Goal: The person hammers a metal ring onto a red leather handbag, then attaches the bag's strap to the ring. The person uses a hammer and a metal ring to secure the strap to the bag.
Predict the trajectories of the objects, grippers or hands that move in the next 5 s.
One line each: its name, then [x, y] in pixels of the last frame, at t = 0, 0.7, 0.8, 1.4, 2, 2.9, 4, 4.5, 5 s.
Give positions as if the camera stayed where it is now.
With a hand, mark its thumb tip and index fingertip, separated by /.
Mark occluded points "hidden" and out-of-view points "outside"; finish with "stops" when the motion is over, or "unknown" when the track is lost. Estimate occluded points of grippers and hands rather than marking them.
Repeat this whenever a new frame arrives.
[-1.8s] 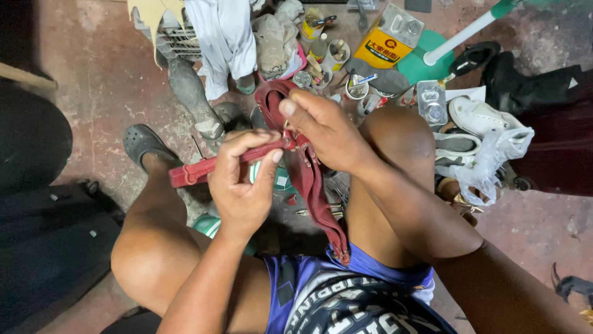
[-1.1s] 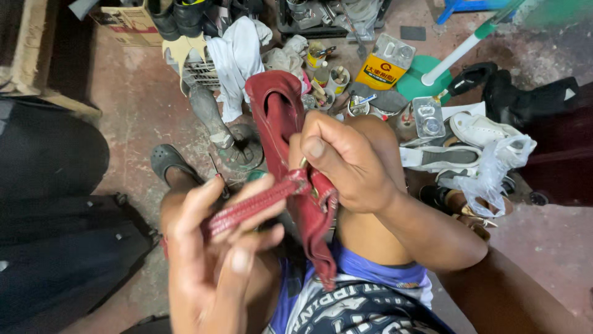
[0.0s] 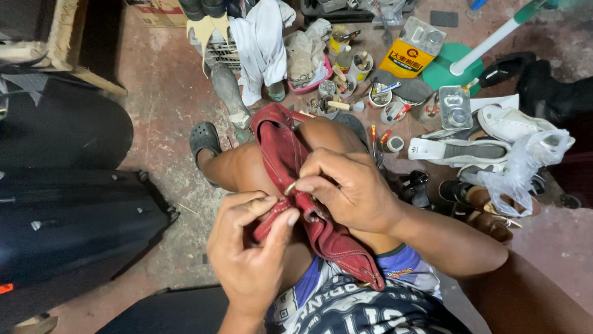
red leather handbag: [295, 176] [295, 172] [286, 171] [288, 168] [284, 167] [290, 175] [297, 183] [297, 181] [297, 177]
red leather strap: [269, 221] [284, 229] [284, 226] [289, 224] [284, 229] [269, 232] [313, 263] [310, 273] [330, 289]
brass metal ring: [291, 188] [296, 207] [287, 210] [287, 203] [281, 209] [295, 208] [310, 239] [314, 239] [308, 225]
left hand: [292, 214]/[267, 207] [306, 224]/[282, 213] [298, 225]/[273, 218] [293, 236]/[279, 220] [276, 236]/[273, 225] [283, 245]/[269, 224] [302, 258]/[289, 252] [283, 256]/[295, 234] [308, 244]/[284, 232]
right hand: [298, 179]/[305, 179] [307, 212]/[319, 198] [301, 219]/[319, 198] [291, 199]/[309, 201] [289, 202]/[302, 199] [301, 204]/[308, 216] [309, 243]/[319, 225] [315, 244]/[318, 223] [309, 229]/[318, 215]

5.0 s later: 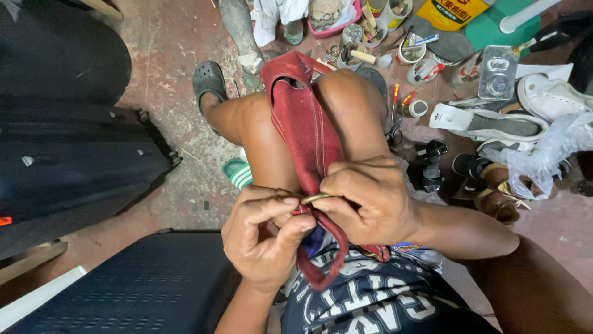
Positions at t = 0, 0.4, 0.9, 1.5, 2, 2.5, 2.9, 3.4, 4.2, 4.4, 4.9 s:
red leather handbag: [309, 144] [308, 140] [308, 138] [306, 139] [299, 136] [302, 132] [300, 134] [303, 141] [311, 146] [308, 145] [306, 137]
red leather strap: [332, 267] [313, 281] [329, 280] [282, 215] [300, 203] [279, 210] [299, 208] [283, 240] [314, 264] [318, 263] [315, 257]
brass metal ring: [315, 198] [313, 208] [327, 212] [311, 187] [300, 176] [297, 190] [293, 190] [284, 209] [314, 227] [327, 227] [321, 223]
left hand: [314, 219]/[288, 203] [282, 222]/[295, 209] [307, 233]/[312, 219] [303, 214]/[291, 197] [293, 211]/[285, 196] [302, 212]/[285, 198] [305, 215]/[285, 197] [294, 230]/[278, 216] [308, 234]/[300, 219] [304, 234]/[312, 223] [304, 234]/[306, 220]
right hand: [316, 202]/[328, 188] [322, 221]/[324, 197] [327, 210]/[335, 193] [321, 185]/[333, 189] [312, 167]/[315, 183] [300, 186]/[326, 181] [291, 177]/[321, 182] [280, 212]/[310, 209] [320, 233]/[329, 211] [333, 228]/[334, 208] [322, 230]/[334, 203]

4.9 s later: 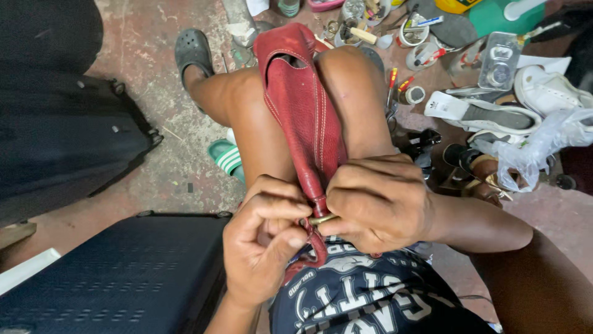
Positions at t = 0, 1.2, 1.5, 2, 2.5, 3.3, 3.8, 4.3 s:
red leather handbag: [309, 125] [307, 130] [309, 125] [304, 133] [318, 155] [352, 222] [325, 170] [323, 180]
red leather strap: [315, 255] [308, 204] [288, 205] [255, 187] [251, 194] [298, 299] [344, 231] [351, 235]
brass metal ring: [322, 219] [319, 175] [307, 168] [300, 161] [284, 167] [369, 169] [330, 124] [328, 142]
left hand: [303, 231]/[305, 215] [307, 212]/[321, 187] [317, 215]/[307, 181] [278, 188]/[278, 169] [270, 194]/[265, 171] [285, 213]/[311, 131] [299, 170]/[266, 106] [313, 177]/[287, 133]
right hand: [321, 226]/[337, 198] [324, 172]/[331, 167] [318, 169]/[327, 168] [307, 227]/[324, 156] [364, 262]/[378, 231] outside [366, 243]/[335, 254] [343, 299]/[337, 269]

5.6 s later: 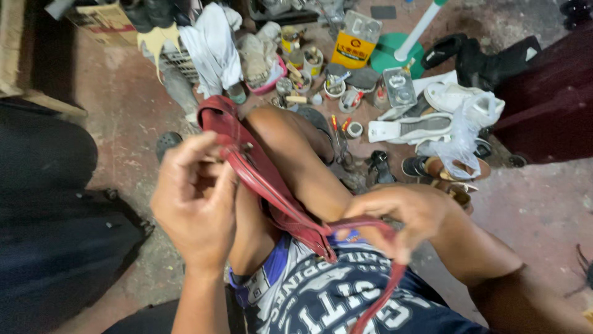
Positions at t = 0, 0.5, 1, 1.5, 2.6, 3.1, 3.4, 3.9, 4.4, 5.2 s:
red leather handbag: [269, 186] [277, 192] [271, 190] [251, 157] [252, 161] [250, 160] [250, 159] [256, 163] [255, 161] [254, 150]
red leather strap: [338, 225] [381, 225] [356, 265] [322, 267] [382, 212] [382, 219] [388, 223] [393, 227] [386, 227] [381, 236]
brass metal ring: [241, 148] [259, 175] [264, 158] [260, 171] [259, 187] [275, 178] [275, 181] [279, 185] [272, 188] [280, 196]
left hand: [234, 160]/[210, 137] [266, 180]/[252, 155] [253, 180]/[242, 154] [254, 191]/[243, 170] [262, 200]/[245, 191] [273, 202]/[260, 193] [271, 204]/[263, 191] [269, 218]/[270, 192] [284, 215]/[268, 200] [269, 194]/[282, 167]
right hand: [416, 258]/[354, 234] [475, 279]/[422, 239] [430, 305]/[394, 275] [313, 208]/[278, 229] [284, 187]/[286, 192] [285, 182]/[289, 199] [288, 183]/[291, 199] [300, 191]/[308, 214] [292, 200]/[303, 204] [298, 219]/[305, 211]

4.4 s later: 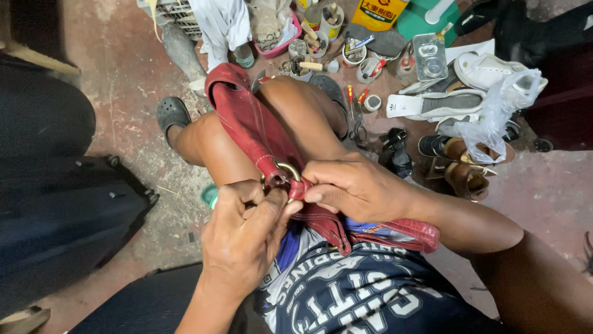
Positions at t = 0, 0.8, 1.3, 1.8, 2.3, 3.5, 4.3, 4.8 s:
red leather handbag: [267, 144] [268, 134] [271, 140] [272, 143] [269, 135] [289, 176] [291, 189] [266, 164]
red leather strap: [412, 230] [404, 238] [398, 255] [389, 257] [383, 263] [366, 46] [358, 112] [314, 116]
brass metal ring: [285, 174] [294, 186] [284, 174] [280, 174] [286, 179] [272, 187] [273, 202] [266, 198]
left hand: [299, 208]/[282, 193] [286, 190]/[301, 161] [286, 178]/[282, 163] [280, 177]/[276, 165] [289, 177]/[285, 162] [264, 162]/[263, 150] [276, 174]/[270, 158] [273, 61]/[271, 81]
right hand: [309, 193]/[319, 196] [313, 212]/[320, 202] [308, 213]/[314, 205] [306, 199]/[307, 184] [315, 172]/[309, 168] outside [349, 40]/[347, 42] [303, 127]/[309, 106]

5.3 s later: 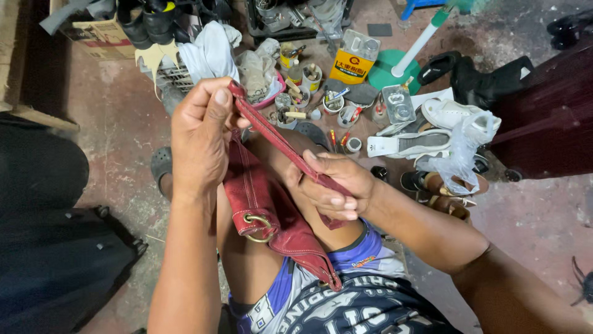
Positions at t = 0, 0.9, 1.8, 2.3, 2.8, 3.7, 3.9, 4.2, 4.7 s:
red leather strap: [296, 160] [291, 148] [222, 135] [230, 134] [195, 91] [247, 115] [249, 126] [252, 132] [249, 133]
left hand: [222, 87]/[238, 86] [186, 74]/[199, 76] [91, 43]/[109, 54] [102, 46]/[118, 51] [125, 49]/[139, 56] [138, 40]/[152, 41] [126, 46]/[139, 48] [138, 51]/[152, 56] [147, 46]/[159, 55]
right hand: [313, 150]/[293, 182] [352, 165]/[284, 169] [341, 203]/[326, 205] [341, 209]/[329, 221] [305, 169]/[310, 141] [283, 132]/[260, 121] [303, 149]/[273, 128] [308, 161]/[284, 150] [305, 176]/[295, 178]

